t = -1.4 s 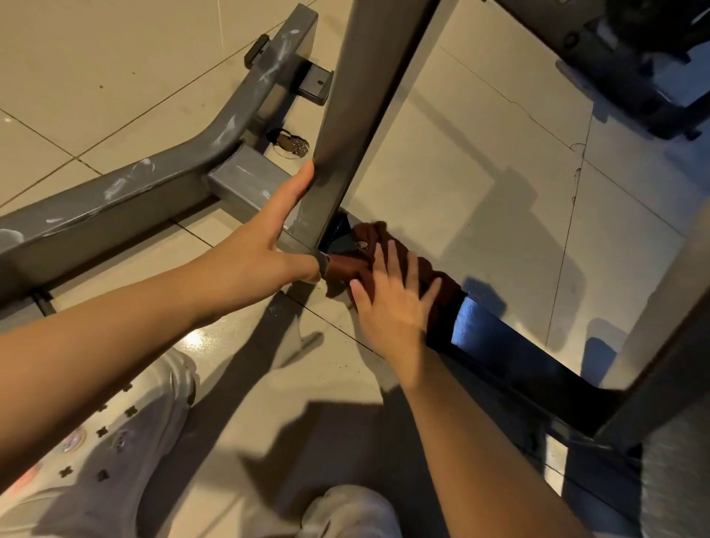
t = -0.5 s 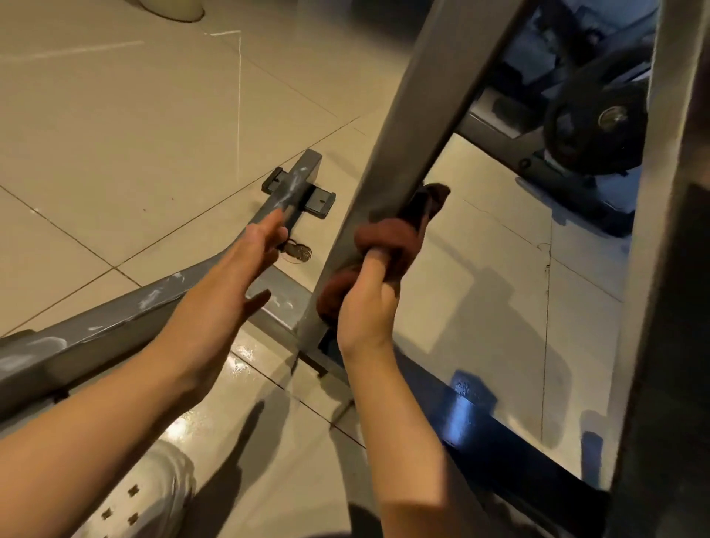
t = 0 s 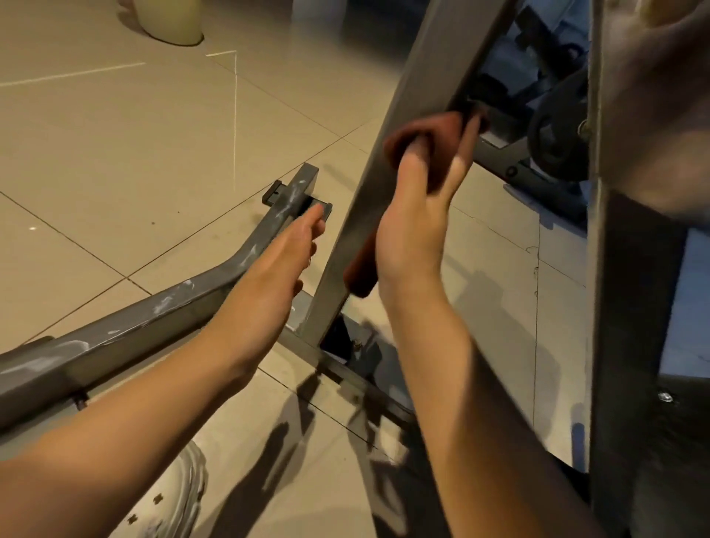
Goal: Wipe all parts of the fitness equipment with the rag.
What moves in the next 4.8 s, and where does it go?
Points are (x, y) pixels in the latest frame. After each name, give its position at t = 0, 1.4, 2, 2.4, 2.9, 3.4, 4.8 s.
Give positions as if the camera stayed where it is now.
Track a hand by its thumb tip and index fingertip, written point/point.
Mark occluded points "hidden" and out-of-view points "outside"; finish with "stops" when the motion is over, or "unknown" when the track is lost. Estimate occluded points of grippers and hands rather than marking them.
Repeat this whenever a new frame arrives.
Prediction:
reddish-brown rag: (427, 161) outside (674, 302) outside (630, 356) (589, 330) (680, 254)
left hand: (309, 203)/(325, 187) outside (500, 142)/outside (517, 144)/outside (482, 138)/outside (460, 221)/(430, 120) (441, 157)/outside
right hand: (410, 149)/(473, 115) (659, 174)/outside (594, 393)/(594, 283) (694, 230)/outside (577, 403)/(559, 336) (564, 378)/(537, 330) (684, 295)/(600, 238)

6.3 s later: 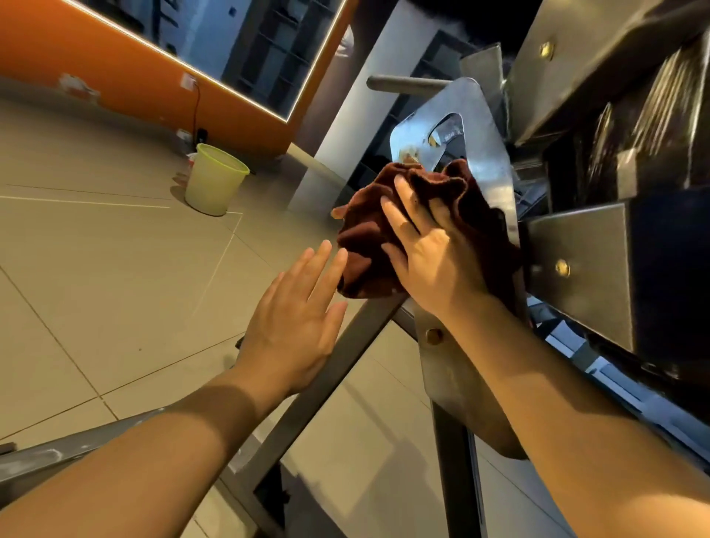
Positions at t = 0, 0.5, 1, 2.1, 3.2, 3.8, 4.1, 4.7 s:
reddish-brown rag: (410, 233) (415, 305) (381, 486) outside outside outside outside (39, 324)
left hand: (343, 300)/(340, 246) (370, 284)/(378, 229) (436, 373)/(448, 326) (226, 422)/(220, 421) outside outside (28, 352)/outside (22, 194)/(5, 183)
right hand: (390, 237)/(396, 199) (412, 264)/(389, 254) (481, 296)/(427, 308) (366, 537)/outside outside outside outside (199, 352)/(187, 358)

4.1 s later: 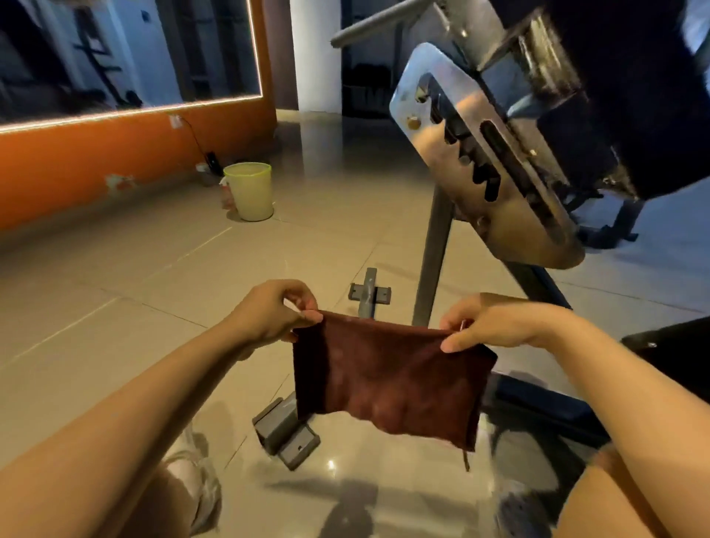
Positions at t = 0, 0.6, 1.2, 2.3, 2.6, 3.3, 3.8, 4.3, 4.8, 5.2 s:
reddish-brown rag: (390, 377) (299, 315) (223, 246) (211, 192) (193, 181) (174, 161) (219, 142) (215, 130) (195, 93) outside
left hand: (320, 318)/(314, 318) (253, 268)/(245, 267) (189, 187)/(179, 185) (238, 141)/(228, 140) (217, 156)/(196, 147) (211, 145)/(210, 142) (243, 126)/(237, 118) (237, 122)/(246, 108) (228, 56)/(222, 54) outside
right hand: (435, 343)/(440, 349) (365, 295)/(362, 301) (289, 213)/(288, 214) (224, 161)/(230, 174) (217, 150)/(211, 155) (180, 134)/(189, 118) (219, 119)/(208, 99) (209, 95)/(216, 90) (139, 25)/(166, 43) outside

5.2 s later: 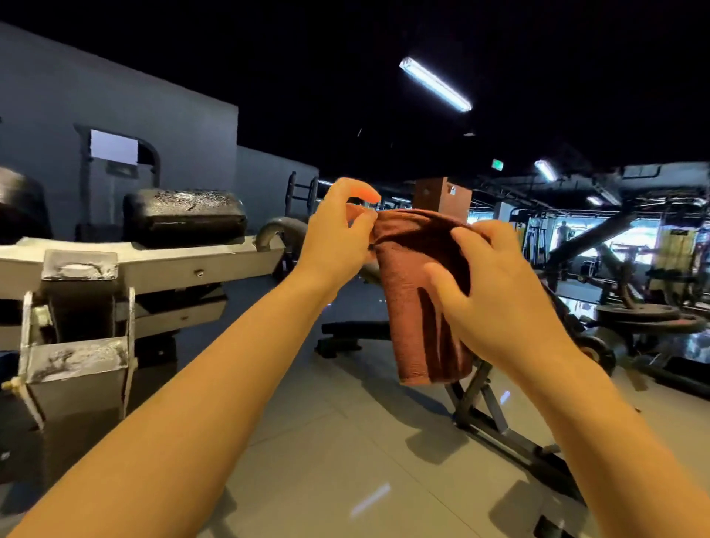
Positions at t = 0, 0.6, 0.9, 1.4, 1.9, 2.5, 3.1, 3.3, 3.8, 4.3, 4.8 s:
reddish-brown rag: (422, 291) (392, 278) (324, 243) (307, 247) (230, 257) (251, 258) (229, 256) (143, 258) (205, 263) (163, 263) (145, 257)
left hand: (367, 209)/(380, 201) (271, 273)/(272, 259) (215, 287)/(216, 265) (125, 285)/(114, 244) (58, 261)/(47, 211) (27, 277)/(20, 245) (11, 272)/(16, 245) (15, 275)/(16, 246) (19, 273)/(18, 245) (26, 276)/(19, 246) (21, 267)/(22, 247)
right hand: (427, 262)/(438, 242) (353, 274)/(361, 238) (291, 226)/(286, 193) (280, 236)/(269, 208) (225, 245)/(226, 225) (223, 258)/(228, 240) (219, 249)/(205, 241) (124, 259)/(107, 253) (199, 242)/(186, 233) (159, 252)/(144, 248) (131, 252)/(114, 247)

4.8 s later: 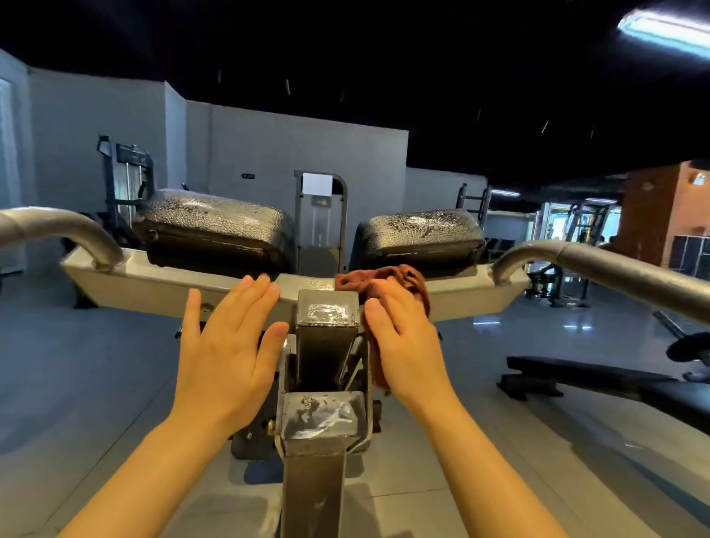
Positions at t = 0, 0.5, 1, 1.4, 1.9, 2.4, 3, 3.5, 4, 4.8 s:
reddish-brown rag: (385, 300) (498, 198) (444, 235) (399, 246) (419, 240) (419, 297) (401, 319) (416, 258) (374, 260) (377, 276)
left hand: (283, 313)/(279, 286) (363, 284)/(349, 236) (364, 287)/(348, 236) (365, 285)/(345, 232) (362, 284)/(344, 229) (390, 251)/(373, 201) (416, 212)/(418, 212) (378, 221)/(365, 233) (332, 239)/(317, 245) (365, 210)/(346, 220)
right hand: (372, 294)/(355, 287) (476, 176)/(457, 182) (434, 223)/(423, 210) (344, 241)/(334, 230) (389, 218)/(374, 221) (424, 216)/(378, 221) (454, 289)/(451, 294) (417, 223)/(438, 198) (354, 256)/(353, 237) (397, 238)/(382, 222)

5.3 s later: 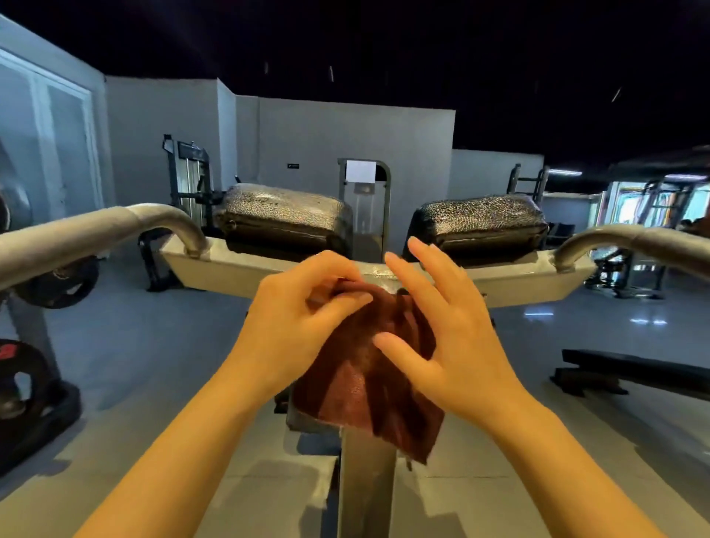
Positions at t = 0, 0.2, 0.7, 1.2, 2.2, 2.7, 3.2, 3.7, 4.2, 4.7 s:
reddish-brown rag: (368, 372) (396, 432) (425, 292) (391, 305) (400, 403) (396, 427) (386, 410) (412, 536) (430, 416) (396, 517)
left hand: (372, 288)/(370, 287) (423, 299)/(412, 289) (328, 307)/(330, 270) (323, 338)/(325, 300) (318, 390)/(337, 368) (320, 399)/(343, 369) (307, 401)/(334, 359) (293, 408)/(315, 378) (290, 435)/(310, 396) (324, 446)/(331, 408)
right hand: (374, 328)/(378, 257) (390, 335)/(402, 331) (374, 283)/(365, 254) (367, 309)/(370, 266) (354, 429)/(368, 374) (372, 439)/(381, 390) (346, 396)/(360, 357) (452, 450)/(424, 447) (356, 400)/(364, 357) (383, 444)/(365, 430)

